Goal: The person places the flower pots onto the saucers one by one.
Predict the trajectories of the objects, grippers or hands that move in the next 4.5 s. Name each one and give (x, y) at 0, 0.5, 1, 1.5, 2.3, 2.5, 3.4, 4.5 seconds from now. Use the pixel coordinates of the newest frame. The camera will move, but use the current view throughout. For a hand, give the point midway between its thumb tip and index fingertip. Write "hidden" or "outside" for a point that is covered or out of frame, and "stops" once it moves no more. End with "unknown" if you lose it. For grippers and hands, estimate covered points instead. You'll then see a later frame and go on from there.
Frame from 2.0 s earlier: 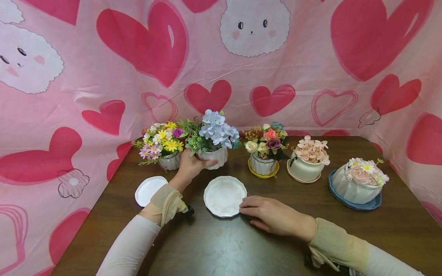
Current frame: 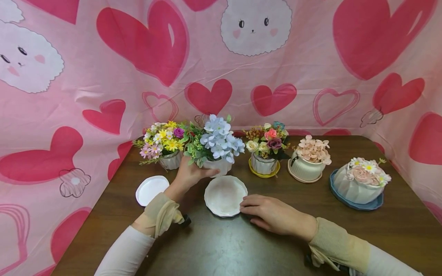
white pot with blue hydrangeas: (216, 150) (217, 152) (217, 155) (216, 156) (218, 159) (219, 161) (220, 165) (222, 172)
left hand: (214, 159) (214, 162) (214, 164) (213, 165) (216, 168) (216, 170) (217, 174) (219, 178)

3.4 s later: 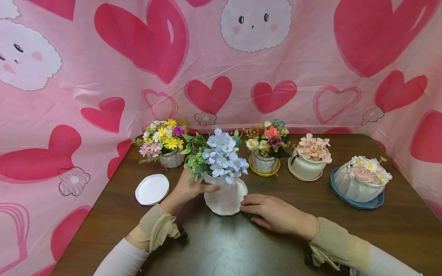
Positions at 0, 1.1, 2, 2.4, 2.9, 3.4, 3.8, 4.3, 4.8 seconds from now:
white pot with blue hydrangeas: (220, 164) (222, 171) (224, 176) (224, 177) (225, 178) (225, 180) stops
left hand: (217, 172) (219, 177) (220, 181) (220, 183) (221, 184) stops

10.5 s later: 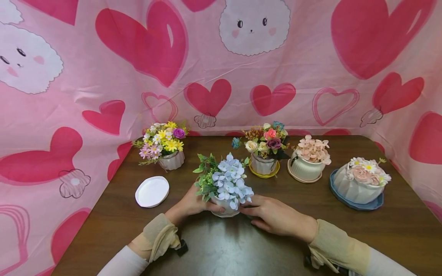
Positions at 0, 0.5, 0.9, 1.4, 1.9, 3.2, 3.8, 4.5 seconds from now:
left hand: (223, 192) (222, 192) (222, 193) (222, 193) (220, 196) (201, 194) stops

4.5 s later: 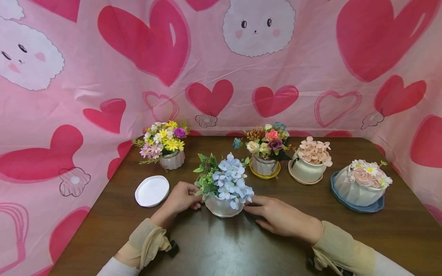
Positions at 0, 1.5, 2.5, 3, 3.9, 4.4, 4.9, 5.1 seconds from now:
white pot with blue hydrangeas: (224, 187) (217, 166) stops
large white scalloped saucer: (224, 211) (218, 190) (217, 185) stops
left hand: (202, 198) (197, 179) (196, 175) (193, 174) (157, 174) (151, 162) (156, 160) (158, 159)
right hand: (250, 218) (239, 194) (238, 191) (238, 194) (202, 221) (173, 223) (157, 218) (156, 220)

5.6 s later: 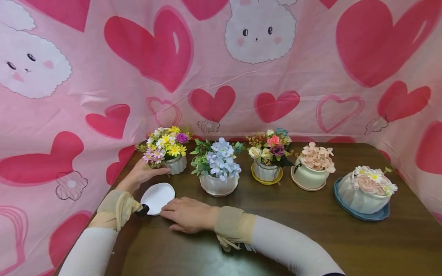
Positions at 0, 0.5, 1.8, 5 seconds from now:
small white saucer: (157, 199) (168, 206) (195, 212) (198, 213)
white pot with yellow and pink daisies: (168, 150) (168, 150) (167, 150) (152, 156)
left hand: (164, 162) (165, 161) (170, 165) (152, 159)
right hand: (163, 224) (177, 229) (209, 231) unknown

